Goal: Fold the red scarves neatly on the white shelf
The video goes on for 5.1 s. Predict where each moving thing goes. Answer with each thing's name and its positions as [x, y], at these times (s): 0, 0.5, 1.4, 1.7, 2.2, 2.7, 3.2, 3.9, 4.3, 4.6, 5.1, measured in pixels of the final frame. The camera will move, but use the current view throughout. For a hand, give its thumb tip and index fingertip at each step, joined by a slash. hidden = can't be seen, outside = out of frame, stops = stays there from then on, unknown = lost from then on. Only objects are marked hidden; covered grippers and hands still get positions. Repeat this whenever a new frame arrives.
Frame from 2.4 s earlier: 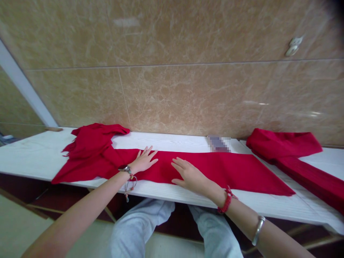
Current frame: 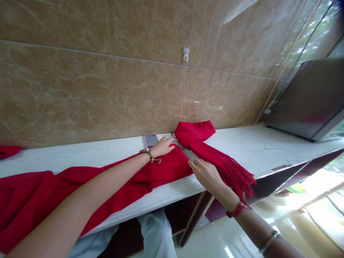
long red fringed scarf: [142, 179] [114, 178] [111, 177] [107, 176] [87, 185] [86, 188] [92, 189] [95, 188] [78, 184] [97, 182] [82, 195]
left hand: [174, 147]/[176, 142] [171, 169]/[171, 159] [170, 177]/[171, 164] [159, 186]/[170, 172] [155, 195]/[159, 181] [151, 188]/[159, 188] [169, 186]/[174, 188] [177, 190]/[178, 176] [142, 178]/[144, 164] [93, 197]/[99, 174] [17, 197]/[19, 176]
right hand: [195, 166]/[190, 165] [191, 160]/[185, 157] [177, 144]/[175, 137] [173, 149]/[168, 147] [169, 153]/[166, 149] [169, 152]/[167, 147] [174, 145]/[170, 141] [173, 153]/[171, 148] [169, 154]/[168, 146] [160, 166]/[159, 157] [161, 163]/[157, 156]

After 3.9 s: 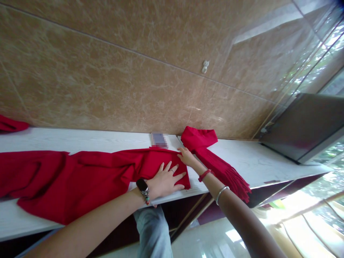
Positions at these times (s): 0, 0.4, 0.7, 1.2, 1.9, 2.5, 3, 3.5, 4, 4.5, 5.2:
long red fringed scarf: [107, 174] [95, 168] [113, 168] [101, 178] [105, 172] [113, 175] [130, 168] [104, 163] [98, 168] [115, 167] [125, 162]
left hand: [186, 187]/[185, 175] [154, 172]/[155, 160] [104, 183]/[111, 163] [35, 171]/[37, 151] outside [122, 163]/[126, 162] [121, 178]/[127, 167] [125, 178]/[131, 172] [142, 183]/[149, 172] [149, 175]/[155, 173] [147, 174]/[154, 176]
right hand: [179, 154]/[177, 149] [176, 154]/[176, 147] [168, 164]/[166, 156] [169, 161]/[164, 155] [171, 162]/[167, 156] [134, 158]/[130, 157] [156, 143]/[152, 142] [160, 145]/[156, 145] [172, 143]/[169, 143] [171, 157]/[168, 155] [169, 178]/[164, 172]

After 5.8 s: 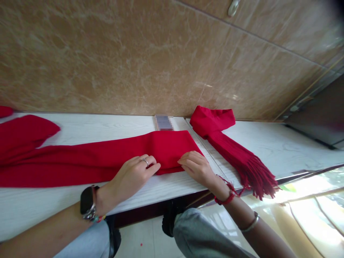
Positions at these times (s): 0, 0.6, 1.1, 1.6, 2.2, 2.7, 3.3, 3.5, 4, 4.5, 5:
long red fringed scarf: [107, 158] [107, 159] [107, 160] [106, 160] [106, 160] [107, 161] [109, 158] [106, 159] [119, 166] [120, 159] [123, 159]
left hand: [154, 167]/[157, 167] [155, 167]/[155, 171] [155, 171]/[158, 173] [154, 164]/[156, 168] [150, 174]/[165, 171] [155, 177]/[166, 173] [144, 167]/[152, 167] [147, 164]/[150, 166] [151, 140]/[151, 141] [156, 134]/[157, 131] [158, 130]/[160, 126]
right hand: [181, 164]/[177, 166] [180, 162]/[174, 163] [191, 164]/[184, 164] [193, 160]/[186, 161] [196, 166]/[191, 168] [196, 160]/[186, 159] [169, 174]/[163, 156] [160, 174]/[157, 160] [166, 170]/[165, 172] stops

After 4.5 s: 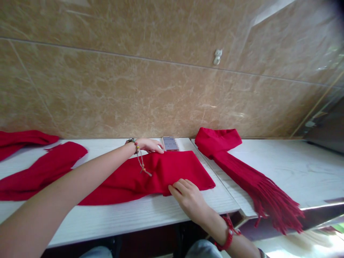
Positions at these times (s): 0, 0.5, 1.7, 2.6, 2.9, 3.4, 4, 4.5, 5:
long red fringed scarf: [132, 179] [134, 179] [123, 177] stops
left hand: [164, 155]/[165, 152] [166, 152]/[168, 147] [149, 191]/[171, 181] [167, 211]/[172, 183] [169, 211]/[172, 182] [167, 211]/[169, 182] stops
right hand: [171, 191]/[170, 192] [172, 192]/[170, 193] [175, 192]/[169, 193] [178, 186]/[175, 171] [177, 169]/[174, 158] [185, 167]/[181, 164] [179, 167]/[175, 163] [173, 173]/[171, 161] [192, 172]/[191, 163]

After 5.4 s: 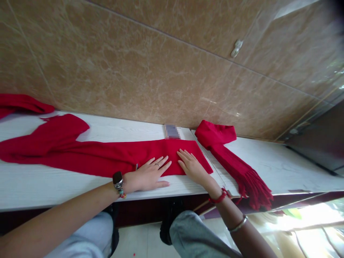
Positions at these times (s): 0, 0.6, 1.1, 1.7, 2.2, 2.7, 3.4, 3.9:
long red fringed scarf: [123, 156] [140, 157] [122, 160] [121, 160] [132, 162] [135, 161] [134, 161] [124, 161]
right hand: [178, 161]/[175, 152] [179, 160]/[176, 158] [132, 172]/[128, 158] [135, 172]/[129, 159] [136, 174]/[132, 158] [137, 174]/[133, 161] [136, 174]/[131, 169] [136, 176]/[130, 175]

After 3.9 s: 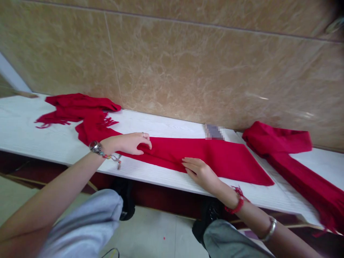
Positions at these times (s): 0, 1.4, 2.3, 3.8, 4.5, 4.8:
long red fringed scarf: [169, 153] [165, 146] [170, 145] stops
left hand: [144, 152]/[153, 151] [172, 165]/[178, 165] [192, 162]/[194, 162] [193, 165]/[190, 169] [174, 164]/[174, 166] [177, 162]/[174, 165]
right hand: [187, 167]/[180, 166] [198, 174]/[191, 164] [210, 167]/[204, 165] [207, 170]/[202, 171] [203, 171]/[195, 169] [185, 168]/[181, 169]

